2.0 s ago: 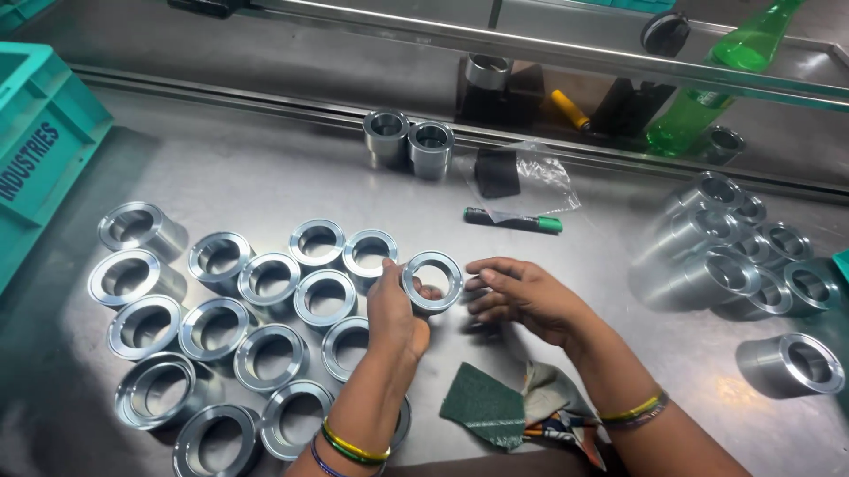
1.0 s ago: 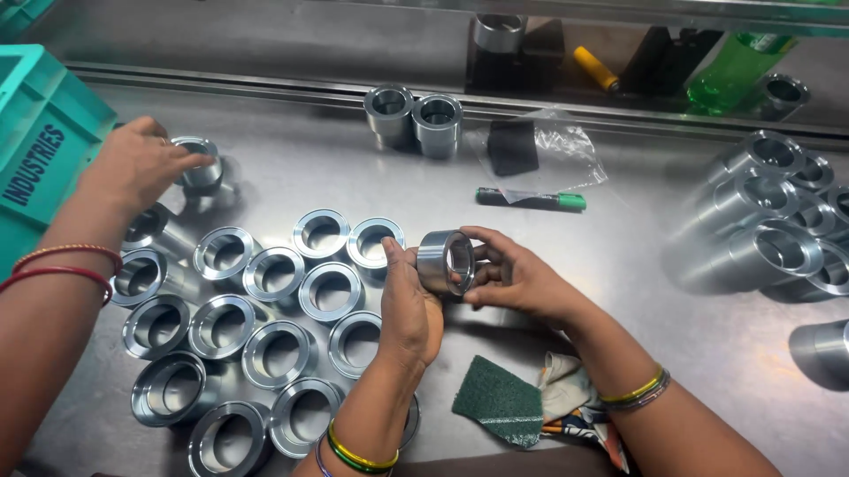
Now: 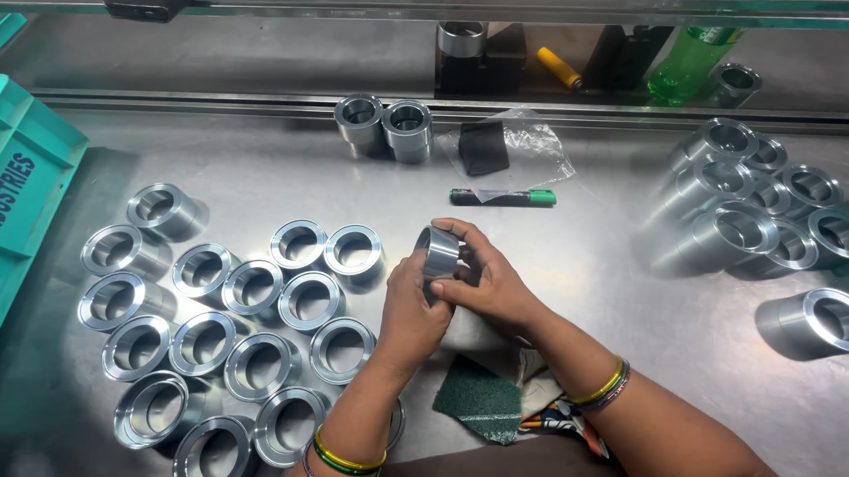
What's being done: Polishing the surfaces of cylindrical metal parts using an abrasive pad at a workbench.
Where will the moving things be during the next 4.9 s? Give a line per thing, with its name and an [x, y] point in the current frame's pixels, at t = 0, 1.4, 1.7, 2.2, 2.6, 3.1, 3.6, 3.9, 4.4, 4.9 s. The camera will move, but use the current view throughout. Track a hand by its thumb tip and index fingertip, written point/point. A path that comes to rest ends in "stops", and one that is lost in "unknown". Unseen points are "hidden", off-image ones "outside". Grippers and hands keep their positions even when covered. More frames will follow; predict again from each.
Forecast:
shiny cylindrical metal ring: [439, 253] [408, 245] [413, 244] [437, 288] [442, 272] [449, 273] [440, 285] [435, 281] [447, 253] [454, 264]
dark green abrasive pad: [478, 397] [481, 401] [476, 369] [471, 313] [468, 272] hidden hidden hidden [467, 402] [467, 402]
left hand: [446, 292]/[443, 260] [425, 276]/[418, 250] [426, 276]/[422, 252] [464, 294]/[452, 270] [456, 294]/[449, 260] [468, 300]/[455, 257] [463, 304]/[447, 254] [454, 295]/[438, 251] [454, 293]/[443, 244] [460, 299]/[452, 247]
right hand: [434, 289]/[434, 227] [464, 386]/[468, 330] [477, 361]/[463, 333] [405, 224]/[409, 223] [416, 216]/[410, 230] [425, 243]/[429, 231] [421, 226]/[424, 255] [411, 247]/[417, 235] [458, 270]/[454, 228] [544, 380]/[534, 324]

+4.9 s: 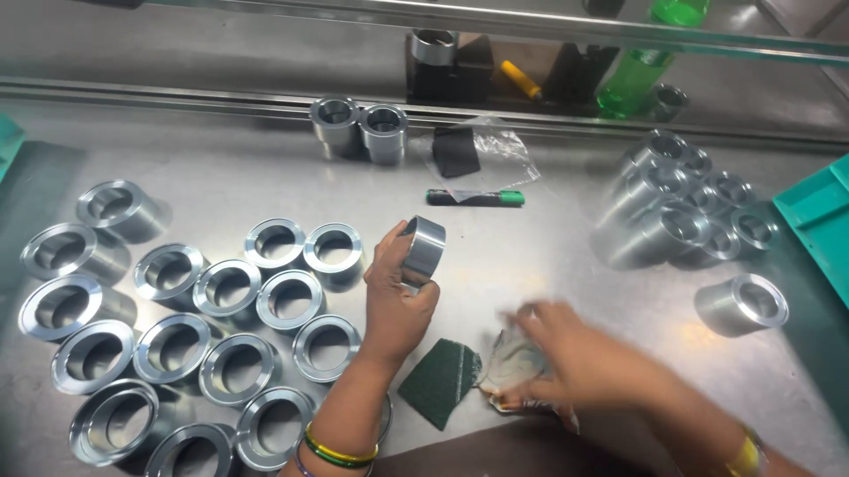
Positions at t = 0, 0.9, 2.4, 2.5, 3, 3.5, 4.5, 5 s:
shiny cylindrical metal ring: [423, 248] [440, 257] [392, 258] [409, 254] [426, 251] [424, 251] [411, 254] [376, 259]
patterned cloth rag: [523, 372] [413, 228] [389, 255] [402, 254] [452, 252] [442, 254] [420, 259] [377, 294]
left hand: [428, 282]/[422, 232] [441, 290]/[435, 245] [413, 271]/[396, 242] [419, 276]/[404, 239] [432, 288]/[428, 252] [433, 289]/[425, 253] [383, 242]/[401, 238] [321, 238]/[393, 227]
right hand: [507, 356]/[497, 306] [410, 205]/[390, 227] [438, 238]/[423, 198] [422, 252]/[409, 207] [418, 260]/[410, 245] [431, 258]/[417, 235] [415, 262]/[406, 246] [393, 294]/[365, 255]

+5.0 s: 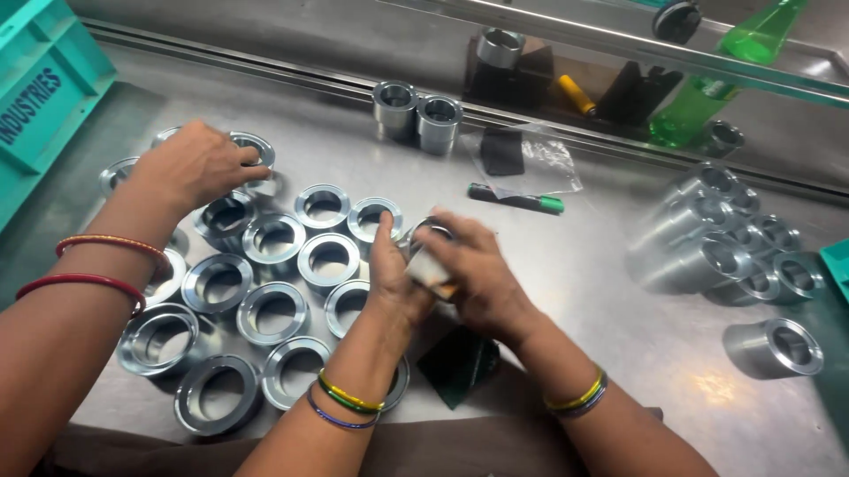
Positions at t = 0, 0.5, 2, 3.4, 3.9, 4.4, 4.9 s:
shiny cylindrical metal ring: [428, 242] [441, 244] [635, 222] stops
shiny cylindrical metal ring: [374, 223] [374, 223] [481, 240] [481, 242] [467, 240] [480, 254] [477, 246]
patterned cloth rag: [432, 269] [460, 275] hidden hidden [496, 282] [473, 215] [497, 255]
left hand: [380, 216]/[447, 218] [405, 212]/[450, 229] [471, 279]/[471, 238] [475, 282]/[472, 232] [473, 270]/[468, 240] [490, 282]/[485, 251] [480, 274]/[479, 248]
right hand: [441, 277]/[424, 234] [456, 286]/[448, 252] [472, 256]/[456, 231] [482, 241]/[476, 210] [484, 249]/[473, 255] [485, 221]/[463, 209] [496, 225]/[479, 220]

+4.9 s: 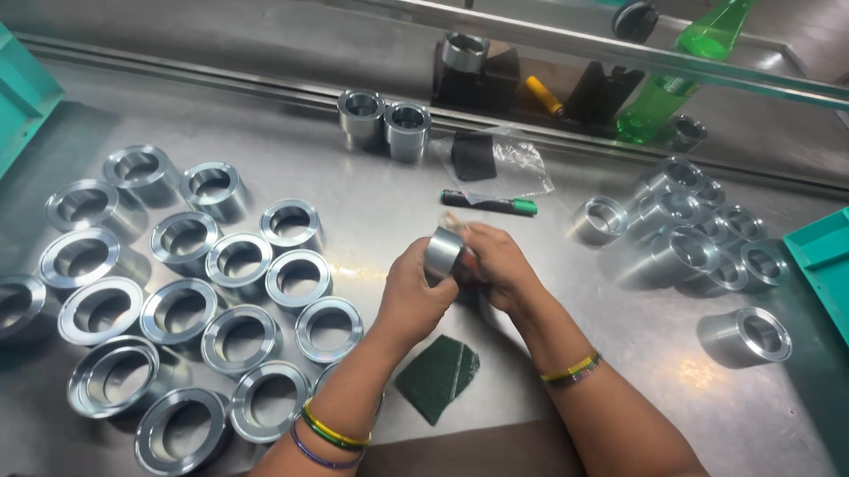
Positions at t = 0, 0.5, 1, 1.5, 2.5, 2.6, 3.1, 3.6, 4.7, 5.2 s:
shiny cylindrical metal ring: [443, 252] [408, 242] [416, 251] [441, 277] [430, 280] [446, 275] [448, 278] [447, 275] [437, 263] [417, 241]
dark green abrasive pad: [436, 376] [436, 376] [453, 327] [480, 255] [432, 273] hidden hidden hidden [472, 271] [459, 276]
patterned cloth rag: [464, 258] [502, 305] stops
left hand: [448, 280]/[446, 253] [422, 263]/[406, 250] [418, 280]/[412, 247] [437, 298]/[436, 275] [439, 297]/[441, 273] [439, 297]/[441, 275] [438, 297]/[444, 276] [438, 295]/[446, 262] [434, 288]/[440, 256] [434, 264]/[419, 234]
right hand: [463, 228]/[446, 224] [454, 371]/[424, 326] [475, 327]/[457, 312] [476, 197]/[467, 233] [429, 220]/[424, 241] [436, 211]/[430, 241] [436, 207]/[430, 235] [424, 243]/[415, 185] [522, 191]/[502, 160] [436, 240]/[431, 203]

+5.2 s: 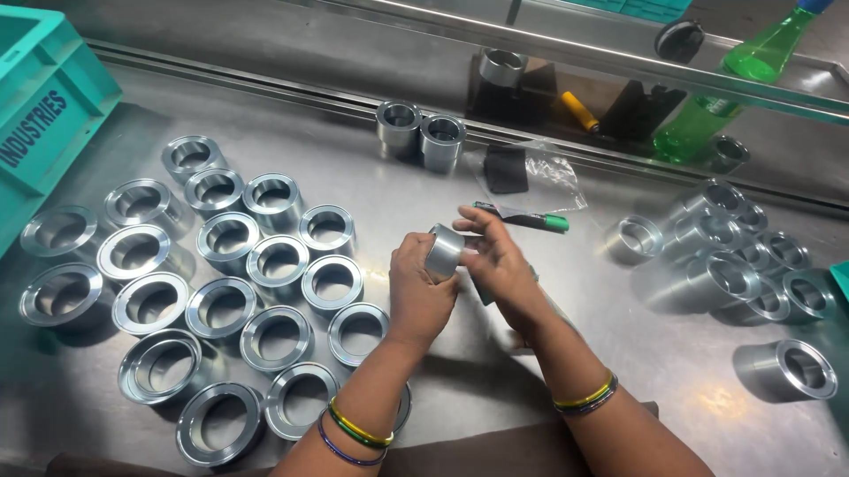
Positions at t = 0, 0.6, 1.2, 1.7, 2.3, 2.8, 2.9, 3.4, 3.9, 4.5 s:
shiny cylindrical metal ring: [444, 250] [447, 255] [470, 284] [467, 284] [457, 279] [462, 265] [453, 248] [477, 254] [468, 254] [465, 266]
dark green abrasive pad: [486, 288] [493, 273] [496, 276] [478, 266] [456, 254] [500, 244] [520, 239] [499, 270] stops
patterned cloth rag: [520, 334] [520, 334] [520, 334] [520, 334] [520, 334] [520, 334] [520, 334] [520, 334] [550, 314] [479, 226]
left hand: [461, 274]/[447, 244] [452, 278]/[454, 255] [461, 304]/[466, 275] [469, 303]/[469, 284] [467, 296]/[468, 285] [460, 289]/[468, 277] [458, 277]/[458, 249] [483, 287]/[485, 265] [476, 280]/[477, 262] [477, 279]/[476, 254]
right hand: [465, 251]/[460, 213] [508, 283]/[497, 254] [467, 223]/[477, 245] [458, 237]/[458, 238] [455, 245]/[449, 224] [504, 194]/[497, 196] [529, 176]/[505, 190] [456, 288]/[476, 226] [520, 321]/[528, 276] [473, 238]/[466, 207]

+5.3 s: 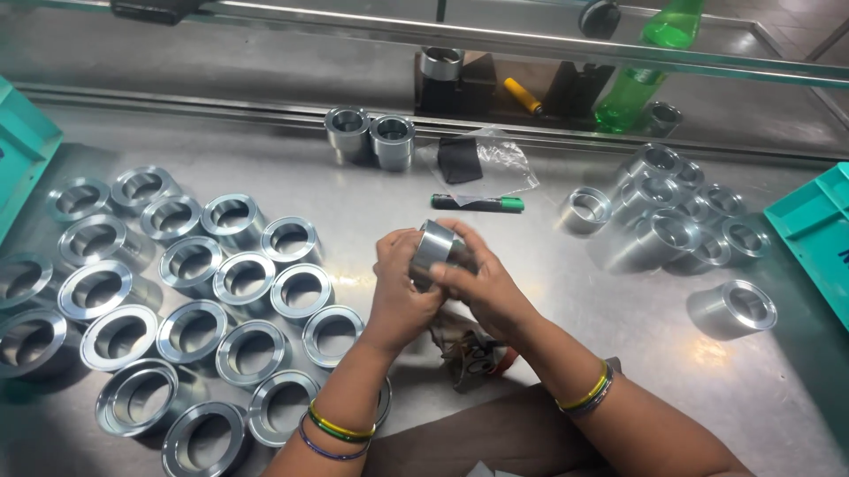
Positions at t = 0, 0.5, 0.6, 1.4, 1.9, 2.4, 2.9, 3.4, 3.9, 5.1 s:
shiny cylindrical metal ring: [436, 252] [441, 247] [437, 253] [584, 258] [593, 229] stops
shiny cylindrical metal ring: [291, 242] [291, 242] [291, 242] [291, 242] [367, 251] [452, 256] [445, 261] [453, 256] [448, 256] [437, 248]
left hand: [445, 282]/[432, 236] [440, 288]/[437, 238] [441, 284]/[437, 248] [359, 262]/[314, 237] [384, 257]/[376, 259] [440, 295]/[444, 253] [444, 296]/[446, 252] [444, 295]/[448, 250] [467, 282]/[456, 256] [462, 282]/[453, 254]
right hand: [447, 256]/[433, 235] [464, 233]/[435, 236] [444, 257]/[434, 228] [567, 276]/[579, 266] [483, 262]/[478, 244] [458, 228]/[435, 239] [460, 237]/[437, 232] [461, 235]/[437, 236] [471, 230]/[420, 261] [458, 244]/[428, 287]

